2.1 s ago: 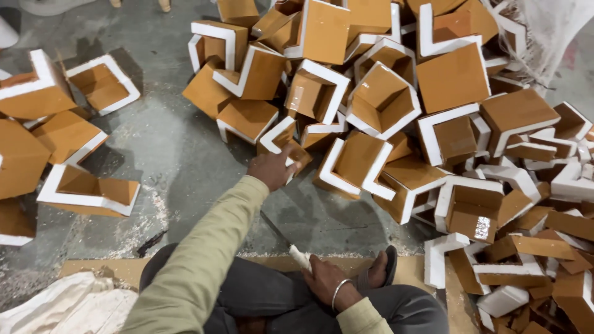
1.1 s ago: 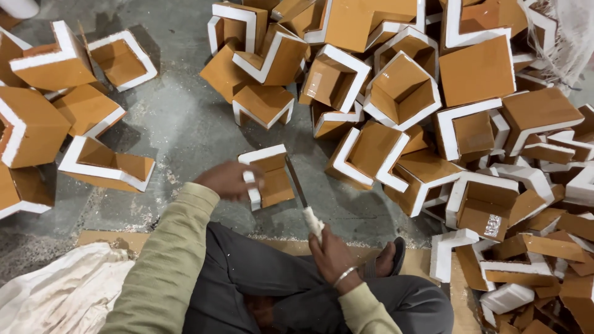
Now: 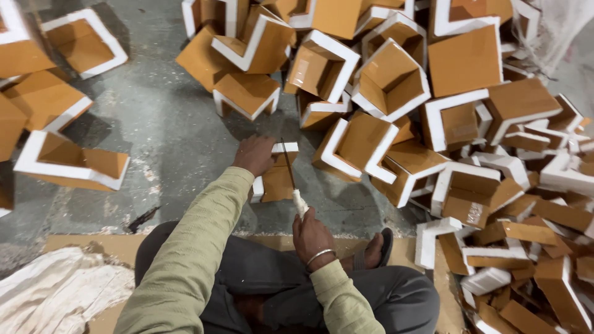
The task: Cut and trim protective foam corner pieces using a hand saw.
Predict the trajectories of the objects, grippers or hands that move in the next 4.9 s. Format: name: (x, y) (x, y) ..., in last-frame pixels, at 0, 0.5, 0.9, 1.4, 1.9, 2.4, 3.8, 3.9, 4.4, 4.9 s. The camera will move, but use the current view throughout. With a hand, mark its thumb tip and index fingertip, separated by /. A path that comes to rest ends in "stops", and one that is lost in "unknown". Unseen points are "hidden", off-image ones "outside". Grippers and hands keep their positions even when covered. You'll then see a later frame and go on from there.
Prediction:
small hand saw with white wrapped handle: (294, 186) (294, 185) (291, 162) (297, 185) (298, 188) (299, 190) (295, 167) (299, 183) (299, 184) (304, 176)
brown cardboard and white foam corner piece: (277, 173) (281, 173) (282, 174) (284, 174) (286, 174) (286, 178) (287, 178) (289, 176) (291, 177) (295, 167)
left hand: (275, 157)/(273, 148) (275, 159)/(274, 151) (274, 158)/(276, 154) (275, 160)/(277, 152) (277, 158)/(279, 153) (279, 161)/(281, 155) (283, 163)/(284, 157) (282, 161)/(284, 155) (283, 160)/(284, 155) (299, 158)/(296, 149)
right hand: (297, 217)/(308, 214) (295, 216)/(305, 216) (293, 191)/(302, 193) (297, 210)/(306, 212) (299, 215)/(308, 219) (300, 213)/(308, 218) (299, 196)/(306, 196) (302, 208)/(309, 208) (301, 209)/(309, 208) (309, 206)/(314, 204)

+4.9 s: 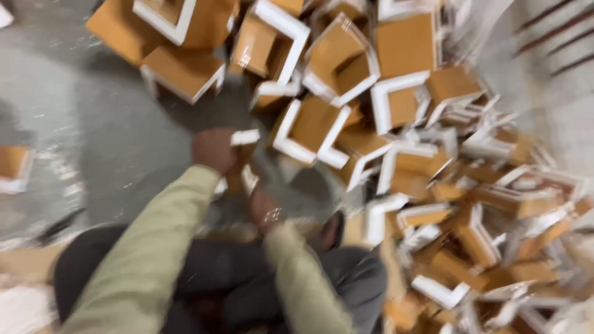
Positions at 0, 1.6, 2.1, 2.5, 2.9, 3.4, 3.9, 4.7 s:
small hand saw with white wrapped handle: (246, 170) (214, 196) (219, 193) (230, 190) (221, 186) (250, 189) (240, 186) (245, 196)
brown cardboard and white foam corner piece: (237, 161) (196, 196) (204, 186) (211, 177) (217, 169) (238, 174) (232, 176) (235, 169)
left hand: (241, 151)/(237, 142) (191, 242)/(195, 232) unknown
right hand: (254, 201)/(259, 198) outside/(515, 318) (224, 222)/(229, 214) (334, 266)/(334, 255) (255, 202)/(259, 196) (251, 213)/(260, 209) (247, 209)/(257, 198) (247, 221)/(257, 221)

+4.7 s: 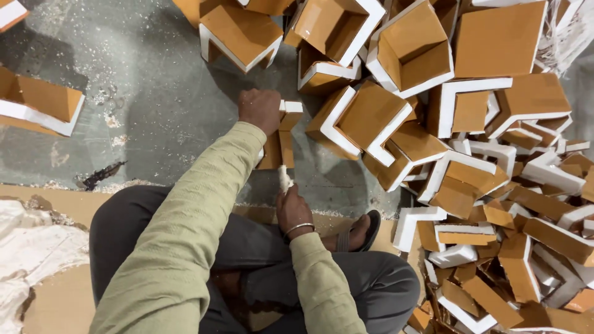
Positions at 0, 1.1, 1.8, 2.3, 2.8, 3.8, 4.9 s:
small hand saw with white wrapped handle: (282, 165) (292, 188) (285, 187) (282, 172) (294, 160) (298, 133) (305, 128)
brown cardboard and white foam corner piece: (278, 135) (268, 140) (272, 153) (272, 136) (276, 132) (277, 119) (289, 107)
left hand: (272, 112)/(273, 111) (263, 122)/(256, 114) (287, 126)/(279, 121) (273, 123)/(271, 108) (267, 111)/(272, 107) (279, 130)/(281, 127) (289, 122)/(290, 123)
right hand: (281, 191)/(290, 193) (296, 228)/(306, 226) (290, 222)/(301, 221) (282, 207)/(294, 204) (292, 196)/(305, 190) (295, 170)/(306, 169) (300, 166)/(309, 167)

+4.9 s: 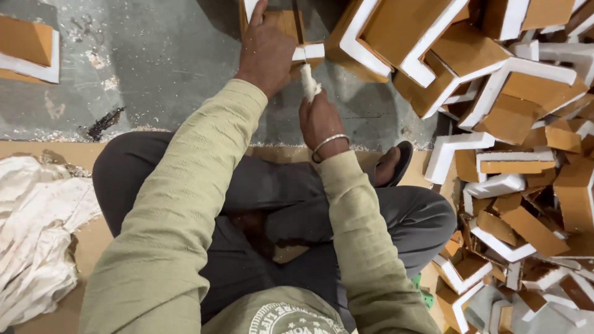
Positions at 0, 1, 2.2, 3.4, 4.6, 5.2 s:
small hand saw with white wrapped handle: (305, 63) (298, 75) (307, 138) (294, 106) (298, 170) (289, 146)
brown cardboard and white foam corner piece: (282, 37) (281, 34) (273, 75) (272, 67) (492, 126) (155, 101)
L-shaped foam and cardboard offcut strip: hidden hidden hidden (303, 65) outside hidden
left hand: (285, 58)/(287, 58) (284, 62)/(286, 55) (325, 87)/(298, 57) (321, 47)/(289, 35) (533, 141)/(531, 82) (165, 75)/(135, 70)
right hand: (304, 110)/(316, 110) (299, 115)/(308, 116) (312, 170)/(324, 172) (302, 143)/(313, 144) (294, 183)/(301, 180) (297, 176)/(305, 172)

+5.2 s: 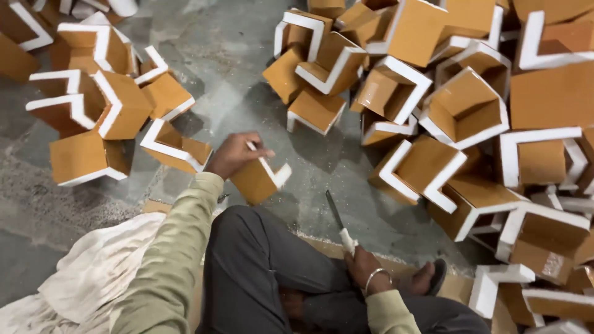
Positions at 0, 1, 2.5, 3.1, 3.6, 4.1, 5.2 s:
small hand saw with white wrapped handle: (341, 225) (334, 228) (359, 205) (359, 207) (360, 208) (358, 217) (349, 196)
brown cardboard and white foam corner piece: (259, 175) (240, 93) stops
brown cardboard and white foam corner piece: (316, 110) (316, 110) (344, 193) (346, 193) (348, 196) (349, 197) (348, 191)
left hand: (274, 159)/(258, 156) (300, 141)/(298, 130) (338, 184)/(341, 169) (343, 179)/(343, 174) stops
right hand: (344, 252)/(352, 252) (340, 253)/(348, 256) (355, 233)/(363, 234) (355, 231)/(363, 233) (358, 227)/(366, 232) (356, 234)/(365, 235) (351, 223)/(356, 224)

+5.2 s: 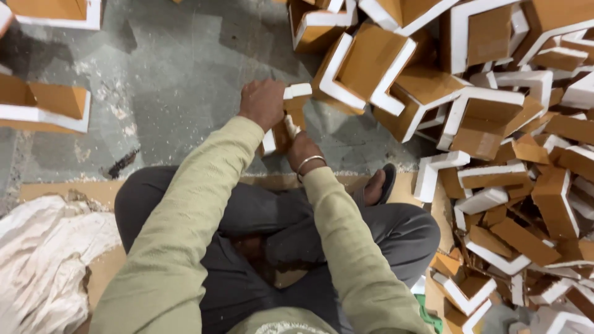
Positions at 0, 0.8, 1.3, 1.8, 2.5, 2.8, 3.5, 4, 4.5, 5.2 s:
small hand saw with white wrapped handle: (289, 121) (285, 126) (287, 124) (289, 136) (299, 152) (298, 142) (294, 127) (294, 125) (294, 121) (291, 128)
brown cardboard and white foam corner piece: (284, 118) (276, 98) (278, 94) (271, 100) (268, 105) (269, 103) (271, 95) (271, 92) stops
left hand: (275, 106)/(278, 100) (265, 87)/(261, 60) (264, 73)/(264, 61) (260, 85)/(252, 72) (255, 91)/(243, 77) (258, 54)/(235, 52) (271, 120)/(269, 108) (271, 109)/(272, 106) stops
right hand: (294, 151)/(301, 150) (289, 150)/(300, 149) (290, 149)/(300, 147) (295, 162)/(304, 159) (307, 184)/(318, 180) (304, 178)/(316, 174) (299, 160)/(310, 156) (298, 159)/(308, 156) (297, 154)/(309, 147) (293, 153)/(300, 157)

